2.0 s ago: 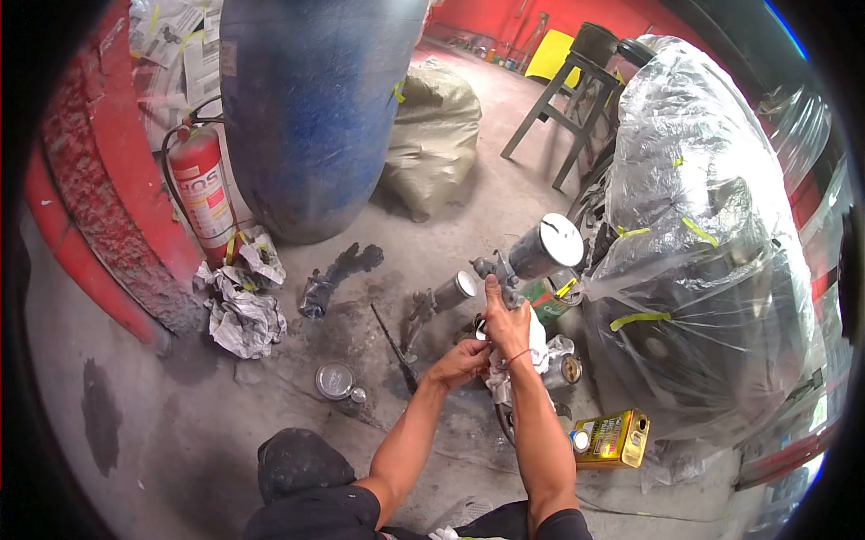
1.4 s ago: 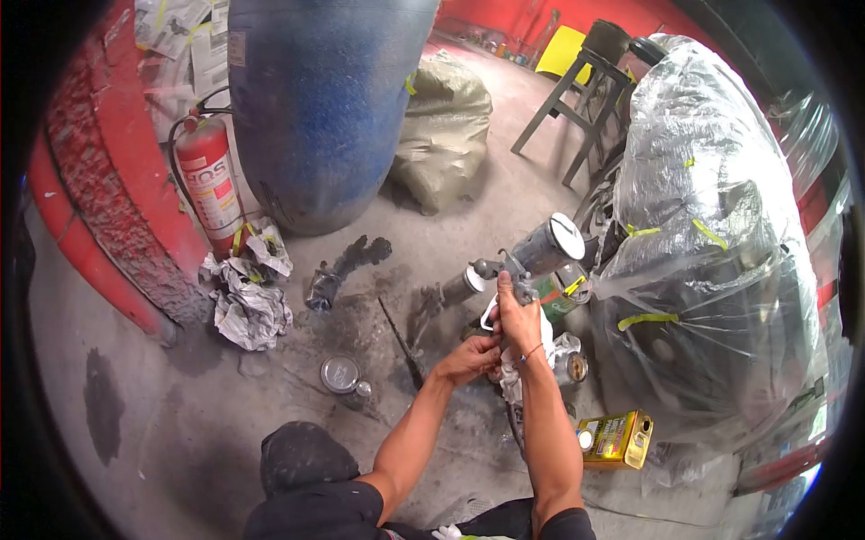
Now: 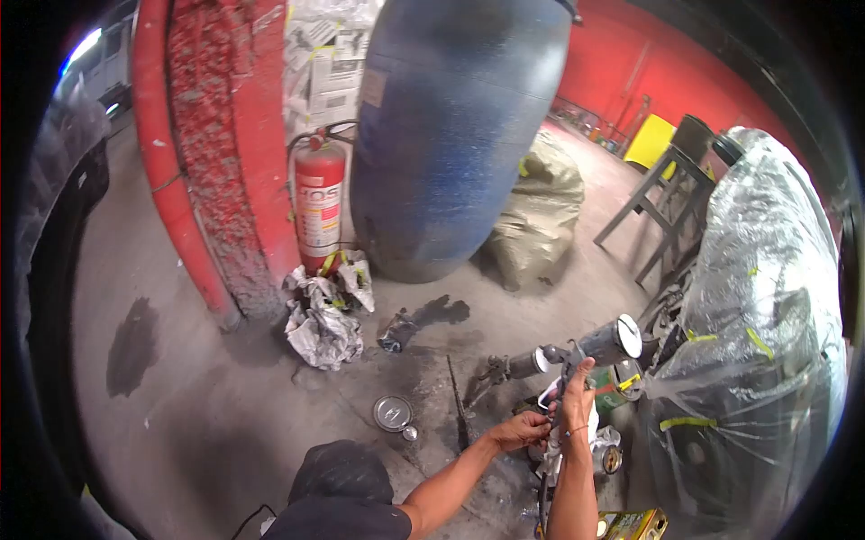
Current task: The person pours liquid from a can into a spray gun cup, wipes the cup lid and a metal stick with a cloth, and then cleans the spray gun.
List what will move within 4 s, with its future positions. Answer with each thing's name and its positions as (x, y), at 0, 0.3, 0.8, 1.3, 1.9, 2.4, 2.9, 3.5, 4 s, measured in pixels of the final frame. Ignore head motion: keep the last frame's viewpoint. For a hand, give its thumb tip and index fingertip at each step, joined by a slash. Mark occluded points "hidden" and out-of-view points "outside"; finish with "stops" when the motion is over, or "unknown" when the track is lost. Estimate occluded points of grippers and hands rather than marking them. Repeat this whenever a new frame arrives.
white spray gun cup lid: (629, 336) (629, 336) (624, 333) (619, 336) (614, 331) (615, 333) (614, 340) (610, 338) (604, 335)
left hand: (548, 427)/(550, 435) (547, 426)/(551, 434) (543, 422)/(546, 428) (545, 427)/(545, 431) (540, 427)/(547, 426) (543, 431)/(544, 427) (535, 427)/(536, 427) (531, 437)/(532, 428) (542, 431)/(545, 431)
right hand: (590, 359)/(561, 388) (590, 359)/(559, 384) (584, 359)/(558, 385) (582, 360)/(558, 392) (581, 359)/(552, 393) (583, 361)/(556, 394) (580, 363)/(553, 394) (572, 360)/(550, 394) (572, 362)/(549, 396)

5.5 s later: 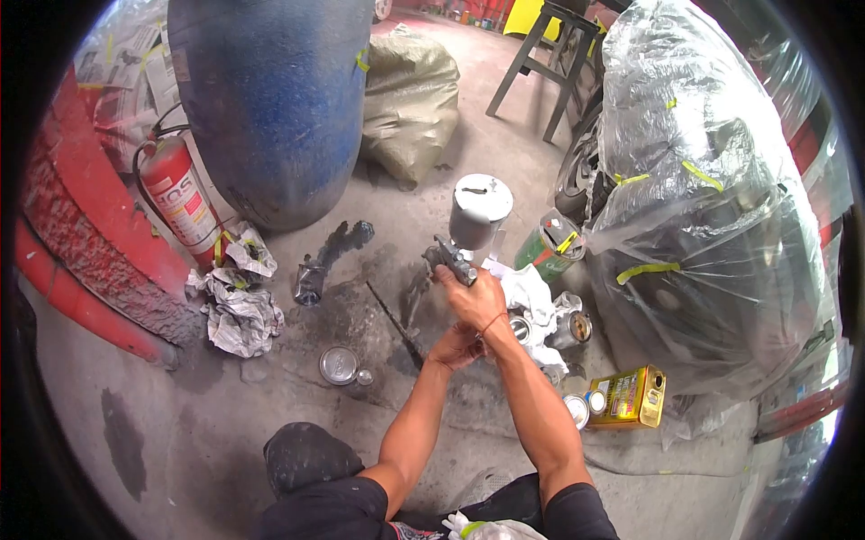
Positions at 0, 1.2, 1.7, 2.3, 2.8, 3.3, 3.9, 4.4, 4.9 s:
spray gun with metal cup: (462, 251) (488, 232) (423, 250) (503, 301) (489, 292) (487, 291) (495, 292) (510, 289) (510, 291)
white spray gun cup lid: (482, 197) (517, 166) (433, 193) (542, 257) (510, 250) (515, 251) (529, 249) (550, 245) (552, 245)
left hand: (479, 323)/(485, 314) (430, 262)/(462, 264) (385, 256)/(416, 256) (452, 278)/(479, 281) (457, 294)/(464, 279) (450, 276)/(464, 280) (443, 280)/(466, 280) (486, 326)/(491, 311) (492, 386)/(513, 352)
right hand: (442, 271)/(458, 271) (462, 246)/(461, 261) (424, 269)/(435, 284) (497, 324)/(500, 336) (501, 320)/(500, 336) (494, 313)/(494, 323) (508, 310)/(501, 324) (519, 304)/(509, 325) (511, 306)/(510, 322)

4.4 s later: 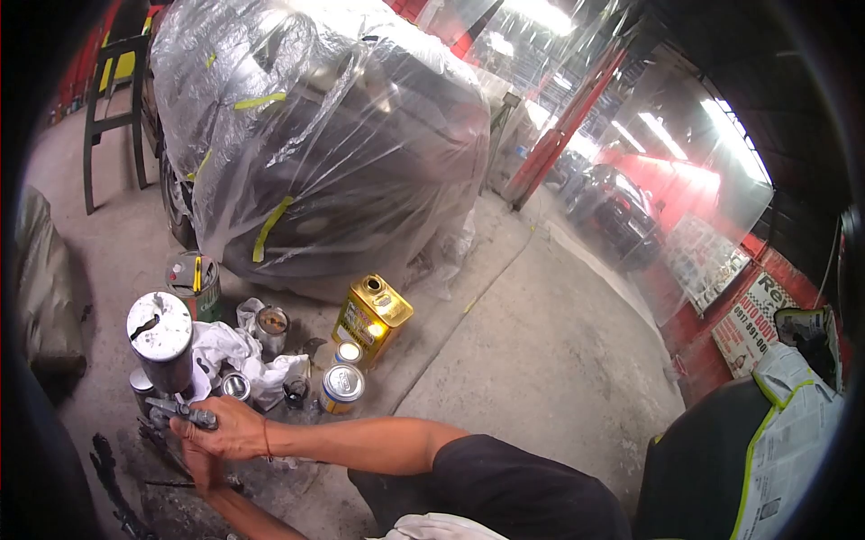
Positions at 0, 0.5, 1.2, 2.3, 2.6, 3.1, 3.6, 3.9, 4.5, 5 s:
left hand: (204, 433)/(197, 413) (262, 464)/(242, 421) (260, 463)/(236, 412) (257, 460)/(243, 434) (251, 453)/(241, 425) (250, 446)/(241, 421) (250, 441)/(241, 418) stops

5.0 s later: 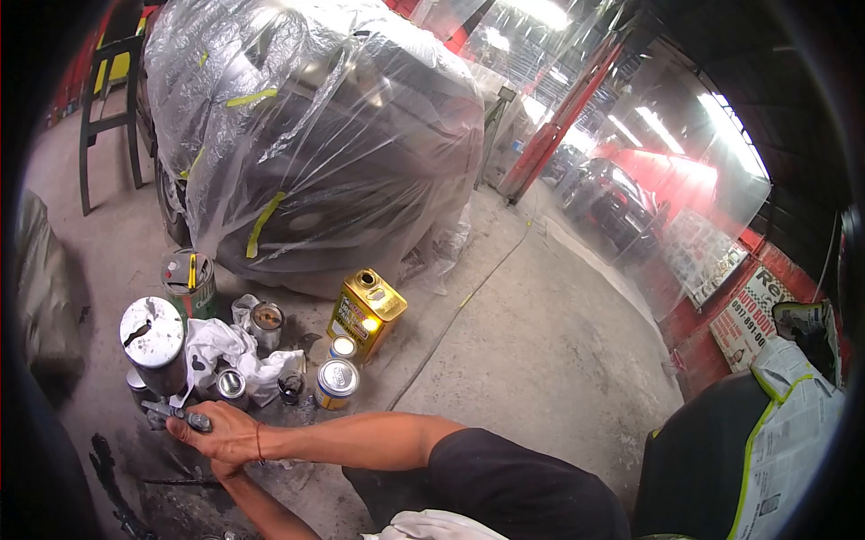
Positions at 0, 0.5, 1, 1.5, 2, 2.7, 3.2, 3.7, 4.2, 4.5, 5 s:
spray gun with metal cup: (169, 401) (170, 400) (183, 394) (240, 441) (269, 463) (308, 475) (314, 488) (292, 468) (288, 470) stops
white spray gun cup lid: (153, 331) (152, 330) (167, 321) (208, 400) (236, 436) (281, 454) (281, 472) (261, 440) stops
black air hose: hidden hidden hidden (340, 477) (346, 444) (359, 465) (353, 451) (348, 435) (439, 335) (433, 367) (433, 367)
small dark paint-stained cup: (291, 387) (291, 387) (291, 387) (291, 387) (292, 385) (167, 317) hidden hidden hidden hidden hidden
white cloth: (274, 371) (274, 371) (274, 371) (274, 371) (274, 371) (274, 371) (274, 371) (264, 379) (316, 313) (439, 250) (370, 277)
left hand: (242, 435)/(237, 419) (241, 433)/(236, 418) (249, 434)/(246, 421) (240, 437)/(196, 401) (262, 445)/(226, 432) (303, 462)/(264, 455) (299, 477)/(262, 476) (286, 449)/(248, 444) (285, 451)/(243, 443) (262, 448)/(234, 445) (246, 446)/(234, 448)
right hand: (169, 421)/(201, 431) (170, 422)/(202, 434) (178, 423)/(194, 431) (244, 468)/(264, 469) (294, 401)/(293, 383) (163, 335)/(162, 298) (163, 342)/(164, 324) (276, 371)/(272, 364) (362, 277)/(350, 271) (431, 244)/(435, 230) (356, 296)/(370, 276)

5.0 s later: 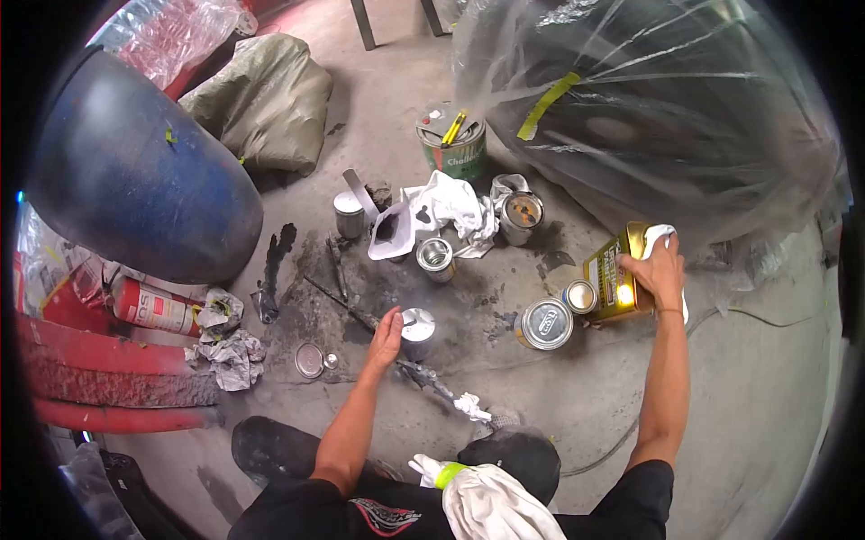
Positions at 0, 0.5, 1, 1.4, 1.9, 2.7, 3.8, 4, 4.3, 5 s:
white cloth: (660, 243) (620, 403) (623, 397) (691, 283) (675, 245) (331, 320) (277, 326) (309, 349) (354, 395) (391, 353)
gold rectangular thinner can: (623, 274) (644, 336) (647, 333) (644, 291) (630, 277) stops
flat metal mixing stick: (362, 197) (362, 197) (363, 199) (347, 188) (302, 160) (320, 235) (242, 233) (265, 244) (247, 232) (375, 260)
left hand: (400, 317)/(396, 307) (382, 304)/(381, 302) (363, 184)/(362, 180) (336, 166)/(339, 161) (242, 123)/(246, 116) (276, 150)/(295, 154) (192, 173)/(213, 175) (203, 173)/(219, 176) (157, 212)/(167, 207) (344, 196)/(377, 213)
right hand: (626, 257)/(659, 243) (678, 365)/(672, 353) (684, 360)/(677, 347) (669, 277)/(687, 279) (669, 245)/(682, 244) (324, 250)/(328, 231) (243, 250)/(263, 229) (274, 295)/(297, 304) (344, 351)/(355, 351) (402, 283)/(397, 278)

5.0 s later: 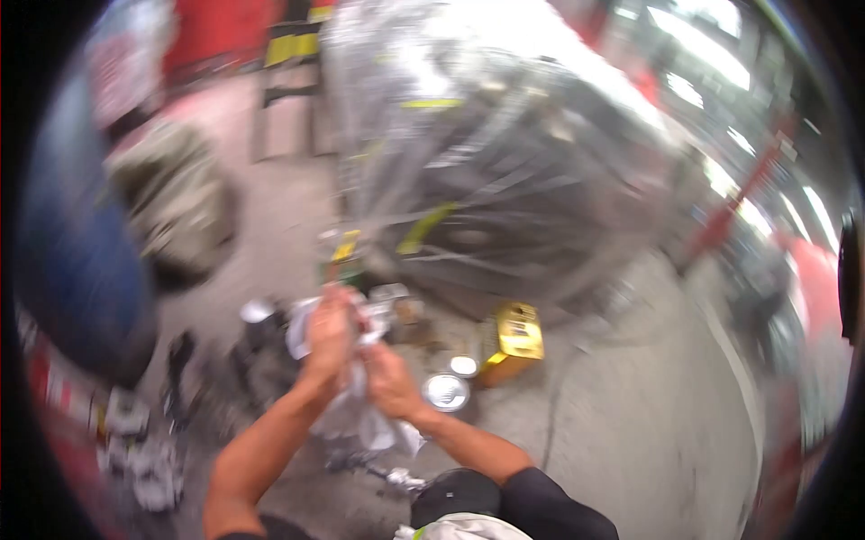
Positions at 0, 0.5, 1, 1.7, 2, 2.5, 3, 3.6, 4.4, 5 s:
white spray gun cup lid: (337, 414) (337, 414) (337, 414) (337, 414) (337, 414) (337, 414) (337, 414) (341, 413) (346, 413) (351, 383)
white cloth: (358, 412) (378, 435) (459, 401) (406, 351) (515, 348) (541, 401) (550, 405) (514, 418) (442, 427) (434, 428)
flat metal mixing stick: (354, 331) (290, 327) (368, 358) (446, 302) (479, 364) (407, 332) (408, 321) stops
left hand: (334, 285)/(354, 298) (243, 251)/(256, 254) (334, 357)/(314, 336) (396, 381)/(409, 359) (430, 405)/(419, 408) (404, 360)/(405, 372) (412, 341)/(412, 344) (396, 329)/(392, 332) (348, 429)/(343, 405) (361, 391)/(366, 378)
right hand: (363, 352)/(352, 353) (340, 377)/(350, 387) (431, 345)/(432, 349) (429, 332)/(448, 306) (573, 321)/(558, 309) (580, 376)/(562, 365) (582, 380)/(569, 374) (530, 402)/(511, 398) (443, 414)/(434, 408) (431, 413)/(427, 407)

